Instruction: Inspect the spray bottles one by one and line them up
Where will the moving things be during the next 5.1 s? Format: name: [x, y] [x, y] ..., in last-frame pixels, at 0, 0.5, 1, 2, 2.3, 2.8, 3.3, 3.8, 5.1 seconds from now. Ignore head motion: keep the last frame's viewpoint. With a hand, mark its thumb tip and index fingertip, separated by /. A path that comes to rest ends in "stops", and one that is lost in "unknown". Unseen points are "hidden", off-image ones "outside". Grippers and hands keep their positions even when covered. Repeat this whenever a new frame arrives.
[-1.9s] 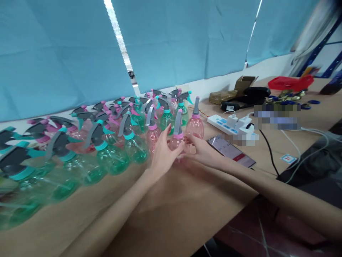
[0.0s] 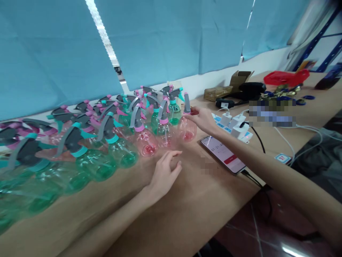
pink spray bottle: [186, 126] [176, 155] [108, 204] [74, 221] [75, 220] [78, 219] [83, 213] [81, 213] [80, 213]
left hand: [177, 163]/[182, 155] [166, 157]/[163, 144] [120, 179]/[114, 152] [88, 193]/[98, 181] [86, 193]/[98, 184] [93, 191]/[98, 189] [93, 189]/[96, 189] [93, 188]/[102, 178] [92, 188]/[94, 189]
right hand: [183, 114]/[186, 113] [176, 147]/[177, 143] [104, 203]/[119, 183] [139, 196]/[137, 174] [140, 196]/[137, 174] [140, 196]/[139, 174] [143, 193]/[141, 173] stops

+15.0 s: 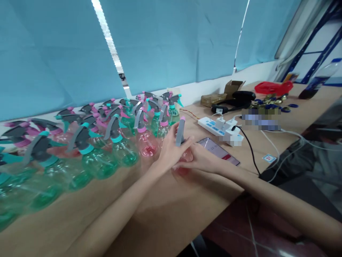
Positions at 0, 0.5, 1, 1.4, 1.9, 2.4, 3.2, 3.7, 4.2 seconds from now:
pink spray bottle: [183, 153] [185, 132] [185, 128] [187, 134] stops
green spray bottle: outside outside outside outside outside outside outside outside [64, 233]
left hand: [190, 139]/[185, 125] [173, 174]/[173, 160] [175, 176]/[173, 163] [174, 177]/[173, 165] [127, 212]/[130, 196] outside outside outside [84, 250]/[63, 218]
right hand: [177, 165]/[175, 146] [181, 139]/[182, 127] [180, 134]/[182, 123] [183, 146]/[186, 127] [115, 210]/[109, 195] outside outside unknown

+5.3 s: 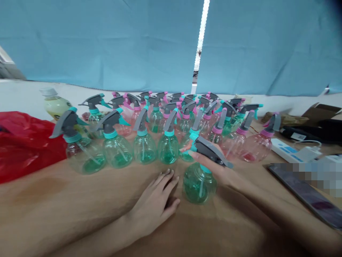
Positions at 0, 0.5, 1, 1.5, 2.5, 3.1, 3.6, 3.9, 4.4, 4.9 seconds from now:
right hand: [190, 154]/[186, 152] [193, 152]/[193, 158] [192, 155]/[187, 150] [192, 157]/[186, 149] [192, 156]/[188, 150] [193, 156]/[189, 154] [195, 153]/[194, 158] [195, 154]/[193, 157] [195, 157]/[190, 151] [194, 157]/[189, 151]

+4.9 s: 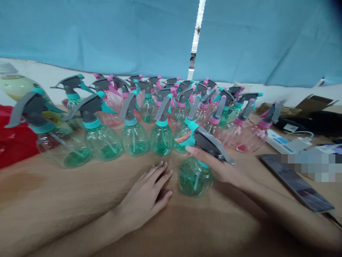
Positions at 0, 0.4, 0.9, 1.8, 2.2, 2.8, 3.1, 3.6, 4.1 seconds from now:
right hand: [187, 151]/[182, 143] [187, 150]/[183, 143] [187, 150]/[184, 143] [188, 146]/[188, 150] [188, 149]/[184, 144] [187, 149]/[182, 141] [187, 150]/[183, 138] [188, 150]/[182, 137] [187, 149]/[183, 141]

